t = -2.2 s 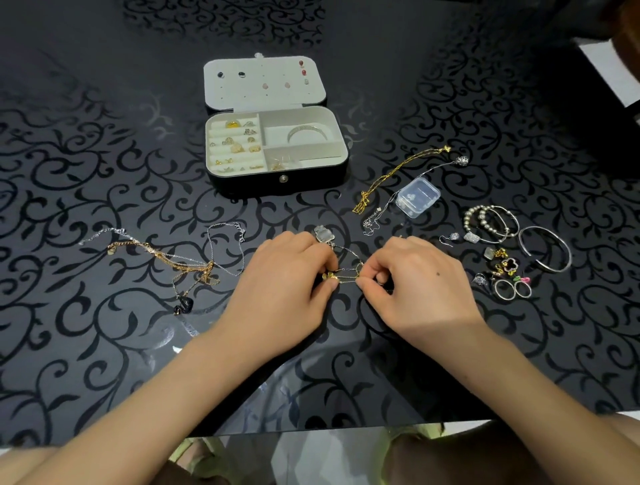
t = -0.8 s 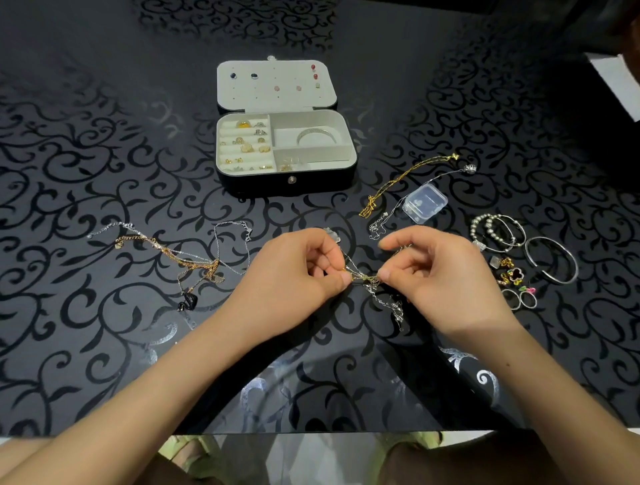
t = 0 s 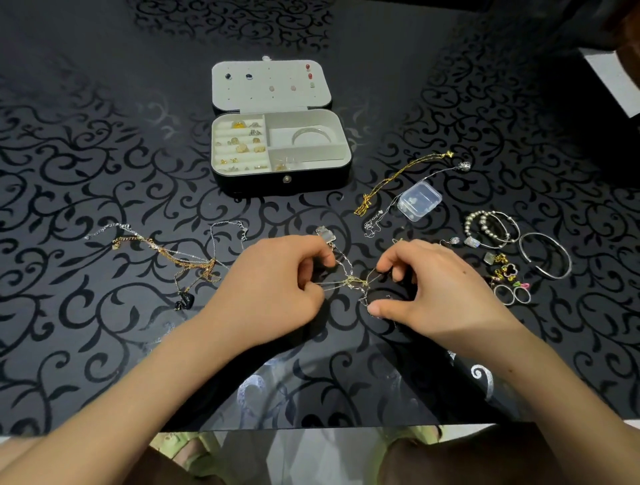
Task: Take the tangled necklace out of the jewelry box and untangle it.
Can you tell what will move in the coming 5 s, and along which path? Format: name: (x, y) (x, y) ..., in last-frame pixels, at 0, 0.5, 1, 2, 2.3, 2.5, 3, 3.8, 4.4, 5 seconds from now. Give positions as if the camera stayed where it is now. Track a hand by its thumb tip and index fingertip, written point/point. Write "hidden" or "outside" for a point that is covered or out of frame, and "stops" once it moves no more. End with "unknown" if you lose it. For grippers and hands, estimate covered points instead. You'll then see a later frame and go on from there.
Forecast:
gold necklace with butterfly pendant: (354, 282) (356, 302) (367, 289) (358, 292) (353, 291) (359, 285) (356, 277) (325, 284) (324, 276) (355, 266)
silver necklace with pale stone pendant: (360, 289) (355, 311) (356, 314) (348, 296) (346, 295) (349, 300) (354, 301) (357, 295) (382, 333) (356, 294)
left hand: (314, 282)/(336, 268) (307, 299)/(327, 272) (354, 294)/(353, 290) (349, 278)/(351, 288) (351, 271)/(352, 282) (346, 264)/(345, 275) (332, 275)/(352, 264) (387, 235)/(338, 269) (368, 220)/(364, 261) (315, 242)/(345, 228)
right hand: (361, 306)/(372, 271) (367, 342)/(371, 264) (357, 296)/(363, 305) (353, 288)/(358, 295) (360, 285)/(356, 296) (377, 285)/(367, 296) (379, 283)/(373, 294) (382, 272)/(377, 282) (327, 276)/(330, 268) (400, 225)/(402, 251)

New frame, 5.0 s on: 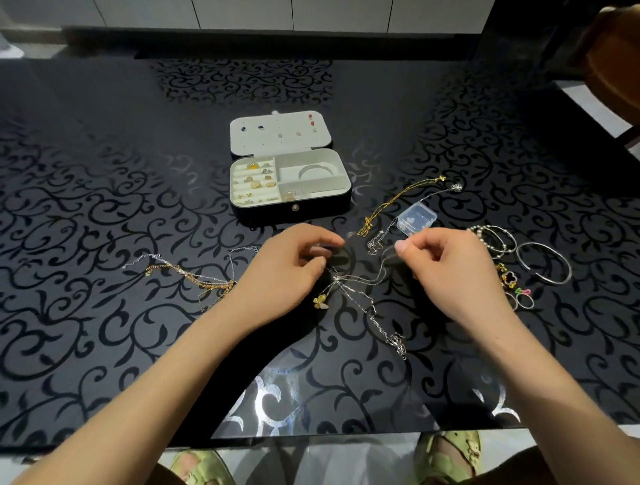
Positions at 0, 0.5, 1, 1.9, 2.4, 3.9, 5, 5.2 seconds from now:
gold necklace with butterfly pendant: (360, 280) (364, 274) (359, 276) (363, 279) (358, 282) (344, 290) (318, 307) (318, 307)
silver necklace with pale stone pendant: (362, 305) (348, 299) (349, 318) (365, 364) (352, 324) (330, 329) (342, 334) (359, 299)
left hand: (321, 260)/(348, 245) (335, 303)/(330, 259) (334, 329)/(333, 256) (366, 321)/(345, 305) (335, 299)/(336, 301) (264, 265)/(271, 268) (310, 259)/(307, 253) (307, 260)/(296, 263)
right hand: (397, 239)/(402, 263) (347, 341)/(346, 311) (363, 357)/(350, 340) (334, 339)/(337, 308) (372, 290)/(375, 297) (336, 235)/(335, 251) (379, 339)/(391, 361) (407, 296)/(408, 315)

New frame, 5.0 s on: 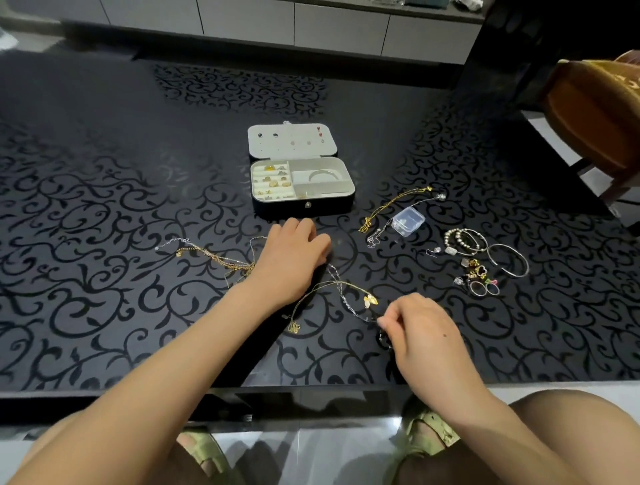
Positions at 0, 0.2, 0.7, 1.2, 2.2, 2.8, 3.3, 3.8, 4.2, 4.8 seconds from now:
silver necklace with pale stone pendant: (350, 305) (365, 276) (387, 263) (382, 264) (360, 265) stops
tangled rose-gold and silver necklaces with black pendant: (220, 260) (220, 260) (220, 260) (220, 260) (240, 269) (215, 254) (207, 256) (171, 293) (163, 310) (172, 308)
left hand: (320, 249)/(317, 244) (318, 249)/(307, 252) (316, 253)/(310, 252) (318, 248)/(312, 238) (210, 269)/(211, 260) (158, 246)/(147, 215) (194, 302)/(225, 275) (149, 331)/(176, 322) (141, 354)/(140, 361) (126, 300)/(187, 288)
right hand: (379, 311)/(388, 328) (403, 275)/(404, 290) (430, 234)/(438, 244) (424, 275)/(419, 263) (376, 291)/(371, 279) (258, 251)/(262, 242) (236, 281)/(241, 268) (206, 322)/(218, 318) (214, 321)/(229, 327) (174, 295)/(190, 293)

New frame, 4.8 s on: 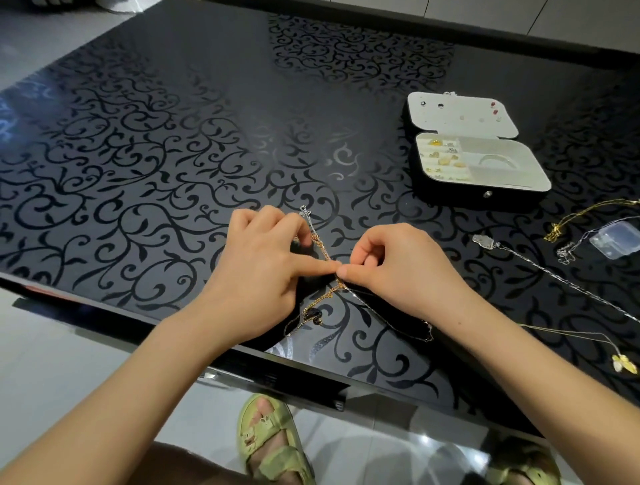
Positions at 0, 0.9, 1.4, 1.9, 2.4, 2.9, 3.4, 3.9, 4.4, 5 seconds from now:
tangled rose-gold and silver necklaces with black pendant: (338, 283) (338, 275) (337, 270) (342, 269) (352, 283) (352, 288) (355, 288) (357, 283) (371, 277) (374, 277)
left hand: (292, 261)/(345, 262) (265, 268)/(324, 264) (267, 267)/(319, 278) (326, 271)/(325, 272) (346, 293)/(341, 279) (348, 327)/(324, 305) (345, 273)/(345, 272) (359, 244)/(357, 243) (376, 266)/(368, 259) (375, 265)/(348, 250)
right hand: (332, 267)/(351, 269) (325, 258)/(356, 265) (340, 256)/(362, 258) (361, 272)/(380, 268) (377, 334)/(388, 312) (378, 305)/(388, 301) (371, 267)/(368, 266) (363, 257)/(366, 266) (371, 244)/(370, 250) (387, 261)/(383, 264)

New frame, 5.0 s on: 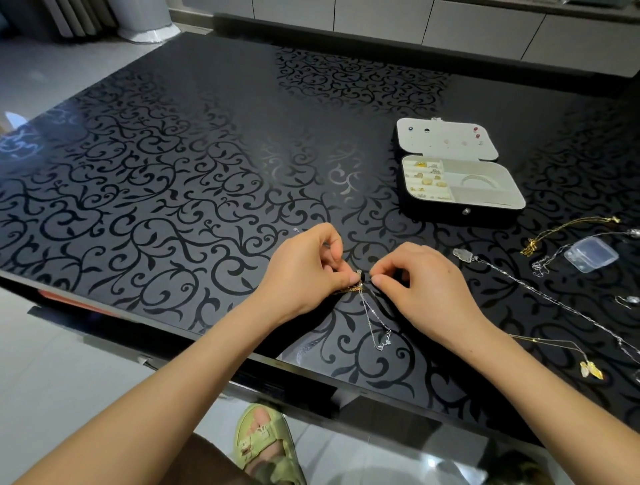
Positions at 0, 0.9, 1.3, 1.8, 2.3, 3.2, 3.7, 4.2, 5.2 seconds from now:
tangled rose-gold and silver necklaces with black pendant: (360, 286) (375, 288) (374, 295) (364, 272) (354, 262) (349, 260) (346, 256) (346, 262) (322, 293)
left hand: (360, 275)/(334, 261) (337, 276)/(331, 263) (301, 260)/(331, 264) (284, 255)/(318, 221) (287, 254)/(297, 198) (293, 254)/(294, 198) (293, 254)/(288, 198) (294, 266)/(283, 198) (284, 251)/(293, 213)
right hand: (371, 272)/(368, 274) (409, 271)/(411, 277) (428, 295)/(431, 298) (410, 275)/(420, 277) (399, 263)/(389, 261) (385, 253)/(366, 233) (379, 259)/(389, 252) (383, 247)/(406, 274) (344, 287)/(346, 283)

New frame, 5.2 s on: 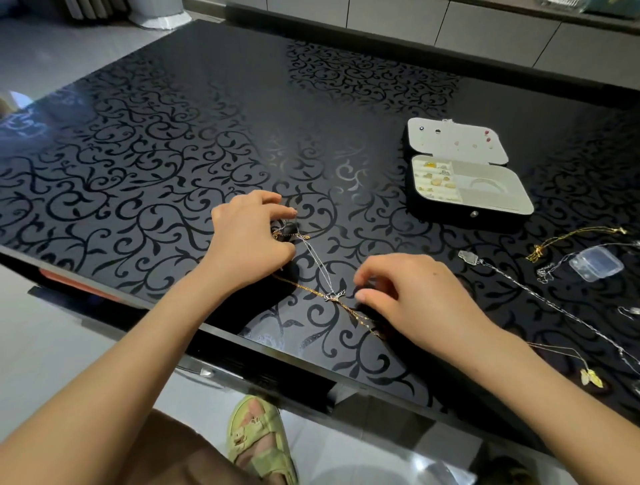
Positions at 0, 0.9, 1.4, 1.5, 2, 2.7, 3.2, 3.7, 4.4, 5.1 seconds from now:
tangled rose-gold and silver necklaces with black pendant: (326, 288) (343, 283) (344, 288) (345, 290) (346, 290) (351, 297) (352, 290) (349, 284) (332, 283) (335, 284)
left hand: (291, 244)/(301, 206) (341, 291)/(334, 286) (329, 299)/(325, 298) (330, 303)/(326, 304) (324, 304)/(319, 306) (327, 307)/(324, 306) (334, 305)/(336, 304) (325, 311)/(339, 311) (319, 330)/(354, 309) (319, 312)/(331, 301)
right hand: (350, 283)/(351, 278) (350, 276)/(351, 280) (362, 277)/(357, 278) (372, 283)/(366, 285) (383, 272)/(376, 279) (365, 316)/(374, 318) (369, 272)/(367, 283) (359, 252)/(345, 256) (327, 272)/(318, 262) (350, 291)/(355, 286)

